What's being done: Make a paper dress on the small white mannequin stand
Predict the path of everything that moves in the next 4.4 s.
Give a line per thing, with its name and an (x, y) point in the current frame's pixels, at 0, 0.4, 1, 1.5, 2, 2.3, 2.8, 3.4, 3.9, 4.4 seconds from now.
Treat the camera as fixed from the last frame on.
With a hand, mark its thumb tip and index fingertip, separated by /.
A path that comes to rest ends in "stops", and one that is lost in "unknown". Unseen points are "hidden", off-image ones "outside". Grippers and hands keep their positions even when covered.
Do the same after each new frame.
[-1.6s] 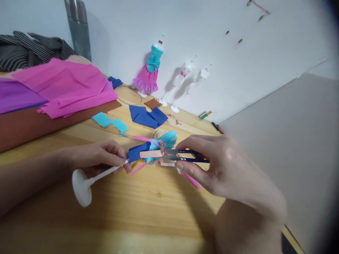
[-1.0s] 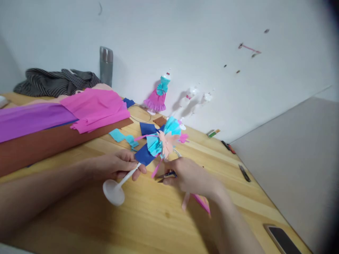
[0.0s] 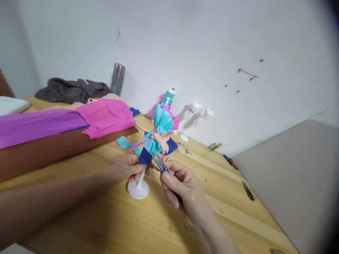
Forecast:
white mannequin stand in paper dress with peach flower: (155, 145) (156, 145) (156, 147) (153, 147) (155, 148) (155, 148) (153, 148) (154, 147) (151, 145) (159, 152)
blue thread snips: (166, 174) (165, 167) (163, 174) (159, 174) (158, 170) (173, 165) (162, 168) (181, 171) (164, 171) (165, 171)
left hand: (152, 165)/(146, 173) (152, 167)/(150, 173) (152, 169)/(147, 178) (152, 168)/(146, 179) (154, 170)/(144, 181) (152, 171)/(148, 180) (153, 170)/(145, 183) (151, 171)/(148, 183) (148, 164)/(144, 177) (153, 168)/(145, 186)
right hand: (162, 172)/(160, 175) (163, 167)/(161, 172) (160, 175)/(159, 177) (155, 176)/(152, 179) (154, 172)/(152, 173) (167, 167)/(163, 167) (155, 172)/(155, 173) (167, 171)/(167, 146) (149, 166)/(149, 175) (152, 166)/(154, 181)

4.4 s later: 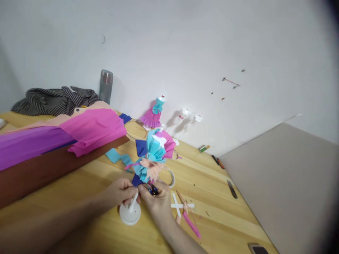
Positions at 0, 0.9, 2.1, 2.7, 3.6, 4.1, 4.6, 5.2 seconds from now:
white mannequin stand in paper dress with peach flower: (147, 168) (146, 167) (152, 169) (159, 168) (159, 169) (162, 169) (163, 170) (166, 171)
blue thread snips: (153, 190) (150, 189) (155, 189) (194, 196) (179, 188) (230, 195) (204, 205) (203, 203)
left hand: (141, 188)/(135, 203) (142, 190)/(140, 192) (171, 137)/(177, 143) (169, 133)/(179, 138) (173, 141)/(185, 146) stops
right hand: (140, 185)/(142, 201) (140, 182)/(141, 192) (142, 182)/(142, 190) (181, 176)/(175, 168) (172, 171)/(166, 170) (194, 176)/(194, 170) (179, 190)/(174, 185) (182, 184)/(184, 166)

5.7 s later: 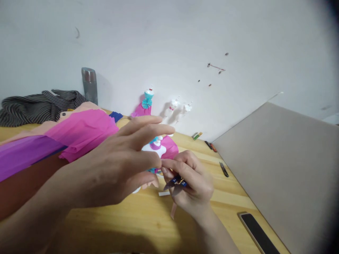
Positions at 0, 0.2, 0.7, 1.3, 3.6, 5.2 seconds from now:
white mannequin stand in paper dress with peach flower: (156, 161) (159, 159) (159, 162) (155, 165) (161, 158) (168, 140)
blue thread snips: (177, 181) (179, 182) (175, 188) (180, 191) hidden (159, 163)
left hand: (153, 168)/(158, 170) (152, 166)/(158, 170) (150, 164)/(145, 176) (150, 163)/(153, 170) (161, 154)/(175, 129) (126, 109)/(135, 99)
right hand: (166, 168)/(158, 164) (167, 169)/(159, 166) (165, 173)/(158, 172) (165, 174)/(158, 166) (129, 180)/(130, 179) (151, 162)/(151, 164)

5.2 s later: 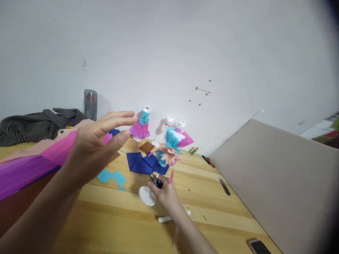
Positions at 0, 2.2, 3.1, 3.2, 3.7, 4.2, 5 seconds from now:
white mannequin stand in paper dress with peach flower: (166, 157) (161, 124) (129, 201) (123, 205) (121, 204) (123, 211) (120, 209)
blue thread snips: (158, 183) (154, 133) (133, 249) outside outside (143, 240) hidden
left hand: (128, 132)/(136, 123) (122, 126)/(129, 120) unknown
right hand: (150, 181)/(150, 184) (151, 135)/(153, 134) outside outside outside (143, 228)/(149, 252) (128, 210)/(121, 207)

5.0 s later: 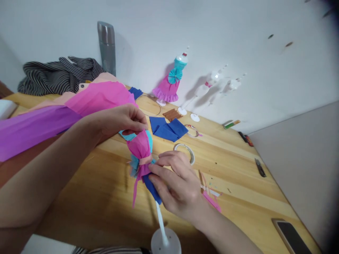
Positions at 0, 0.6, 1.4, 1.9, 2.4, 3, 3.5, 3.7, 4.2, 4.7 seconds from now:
right hand: (156, 174)/(149, 170) (157, 172)/(150, 171) (151, 151)/(154, 159) (153, 152)/(155, 161) (152, 151)/(155, 161) (151, 153)/(155, 162) (150, 143)/(153, 153) (147, 142)/(150, 152) (142, 143)/(142, 152) (150, 157)/(151, 159)

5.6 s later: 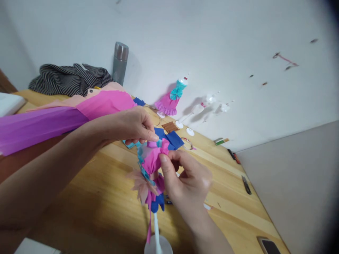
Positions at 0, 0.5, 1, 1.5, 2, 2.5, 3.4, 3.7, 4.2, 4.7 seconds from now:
white mannequin stand in paper dress with peach flower: (154, 183) (153, 184) (151, 184) (151, 184) (151, 186) (149, 185) (148, 186) (150, 186) (160, 192) (166, 194)
left hand: (157, 141)/(147, 143) (156, 141)/(148, 144) (154, 140)/(147, 143) (156, 141)/(147, 143) (156, 141)/(146, 143) (157, 140)/(146, 143) (147, 140)/(145, 142) (154, 138)/(144, 141) (170, 141)/(150, 144) (174, 142)/(155, 147)
right hand: (163, 157)/(163, 166) (168, 160)/(161, 150) (163, 154)/(160, 159) (162, 161)/(158, 156) (170, 160)/(164, 167) (168, 159)/(159, 149) (157, 162)/(146, 171) (171, 159)/(157, 157) (181, 167)/(182, 137) (200, 162)/(197, 150)

